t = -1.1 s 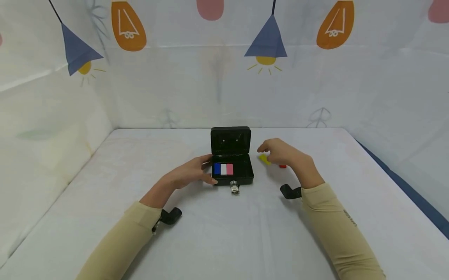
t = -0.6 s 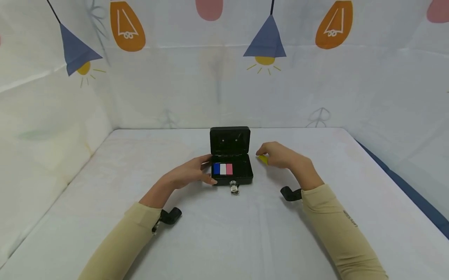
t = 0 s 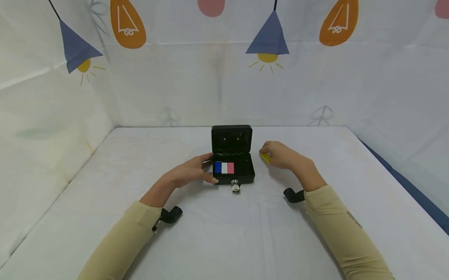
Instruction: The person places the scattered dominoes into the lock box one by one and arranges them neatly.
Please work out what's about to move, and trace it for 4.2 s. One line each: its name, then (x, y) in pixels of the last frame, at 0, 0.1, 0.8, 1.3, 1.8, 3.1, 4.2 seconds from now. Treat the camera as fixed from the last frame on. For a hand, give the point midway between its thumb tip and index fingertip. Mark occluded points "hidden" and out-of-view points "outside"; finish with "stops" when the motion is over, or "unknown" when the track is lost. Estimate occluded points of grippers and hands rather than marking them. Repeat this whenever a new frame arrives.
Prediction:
yellow domino: (265, 157) (265, 157) (264, 158) (263, 155) (259, 155) (241, 161) (237, 167)
right hand: (267, 155) (267, 155) (266, 158) (264, 156) (260, 157) (241, 163) (237, 168)

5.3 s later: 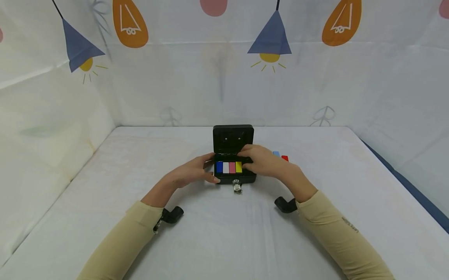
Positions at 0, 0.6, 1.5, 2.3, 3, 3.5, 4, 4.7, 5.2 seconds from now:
light blue domino: (276, 154) (276, 154) (276, 154) (276, 156) (272, 156) (268, 154) (263, 155) (253, 156) (248, 161)
right hand: (241, 163) (249, 156) (272, 154) (278, 157) (273, 155) (270, 155) (263, 156) (253, 158) (247, 163)

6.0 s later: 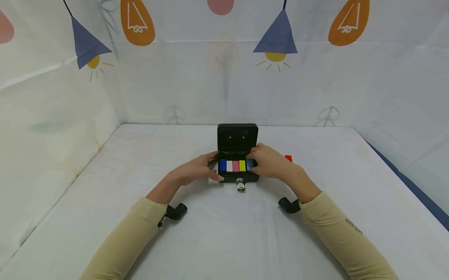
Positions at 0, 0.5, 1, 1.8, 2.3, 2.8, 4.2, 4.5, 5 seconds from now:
red domino: (288, 159) (288, 159) (288, 159) (288, 159) (288, 159) (288, 159) (287, 158) (282, 157) (273, 155)
right hand: (249, 167) (248, 166) (250, 164) (255, 155) (267, 153) (282, 156) (288, 160) (280, 158) (271, 156)

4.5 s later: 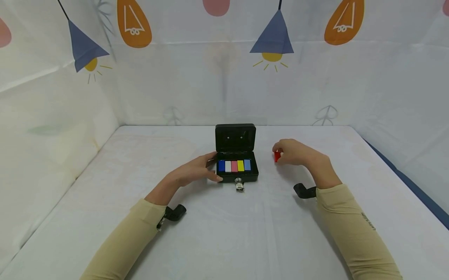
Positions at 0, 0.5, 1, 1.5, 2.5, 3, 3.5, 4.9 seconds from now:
red domino: (277, 156) (268, 154) (259, 155) (251, 160) (246, 165) stops
right hand: (278, 158) (269, 156) (258, 157) (250, 161) (245, 168) stops

